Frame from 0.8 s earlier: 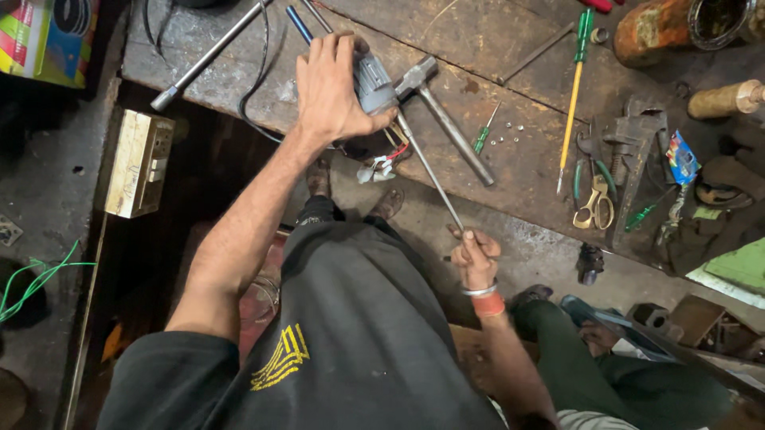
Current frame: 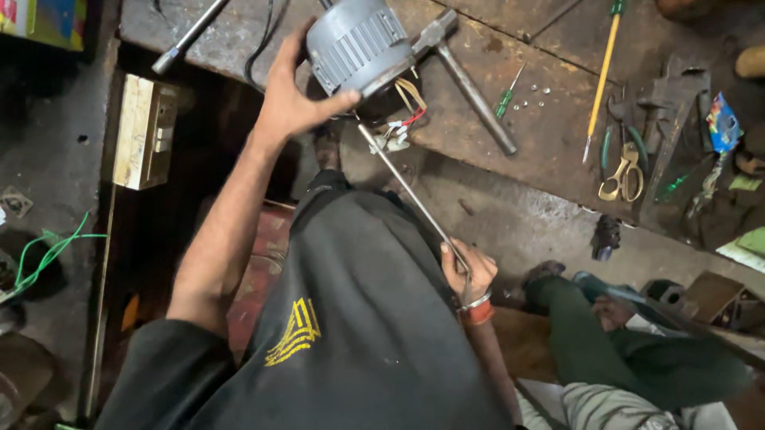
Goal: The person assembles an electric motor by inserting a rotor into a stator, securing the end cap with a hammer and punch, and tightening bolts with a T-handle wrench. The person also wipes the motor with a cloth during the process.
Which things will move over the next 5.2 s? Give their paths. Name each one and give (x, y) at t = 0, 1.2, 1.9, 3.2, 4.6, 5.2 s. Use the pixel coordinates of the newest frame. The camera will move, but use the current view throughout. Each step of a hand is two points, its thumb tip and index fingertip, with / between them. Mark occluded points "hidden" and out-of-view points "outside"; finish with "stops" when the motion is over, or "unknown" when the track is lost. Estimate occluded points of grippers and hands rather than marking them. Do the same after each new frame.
grey electric motor with blue shaft: (360, 50) (356, 51) (352, 52) (340, 48) (319, 49) (354, 66)
long steel T-handle wrench: (415, 199) (417, 184) (418, 189) (629, 104) (543, 13) (543, 13)
left hand: (352, 87)/(309, 14) (371, 101)/(316, 28) (368, 106)/(309, 33) outside (282, 51)/(321, 77) (309, 26)/(326, 64)
right hand: (451, 243)/(457, 239) (455, 231)/(455, 220) (456, 231)/(458, 226) (589, 186)/(623, 156) (295, 91)/(304, 5) (339, 15)/(332, 7)

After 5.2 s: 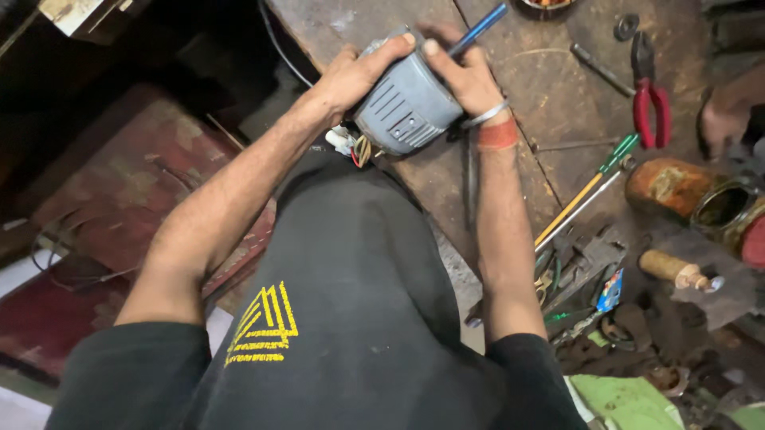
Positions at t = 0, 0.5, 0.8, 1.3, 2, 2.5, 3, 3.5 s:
grey electric motor with blue shaft: (409, 100) (389, 107) (395, 109) (395, 105) (400, 98) (399, 97) (399, 97) (406, 88)
metal-handled hammer: (470, 170) (470, 170) (470, 170) (470, 170) (512, 120) (479, 119) (449, 112) (434, 172)
left hand: (401, 42)/(380, 64) (348, 83)/(369, 96) (352, 84)/(369, 100) (369, 120)/(367, 80) (369, 111)/(367, 70) (372, 108)/(365, 69) (371, 106)/(366, 68) (371, 90)/(368, 67)
right hand: (432, 49)/(428, 23) (417, 85)/(418, 45) (406, 95)/(396, 48) (385, 100)/(398, 48) (510, 124)/(504, 117) (467, 129)/(462, 104) (456, 128)/(453, 112) (437, 176)/(432, 148)

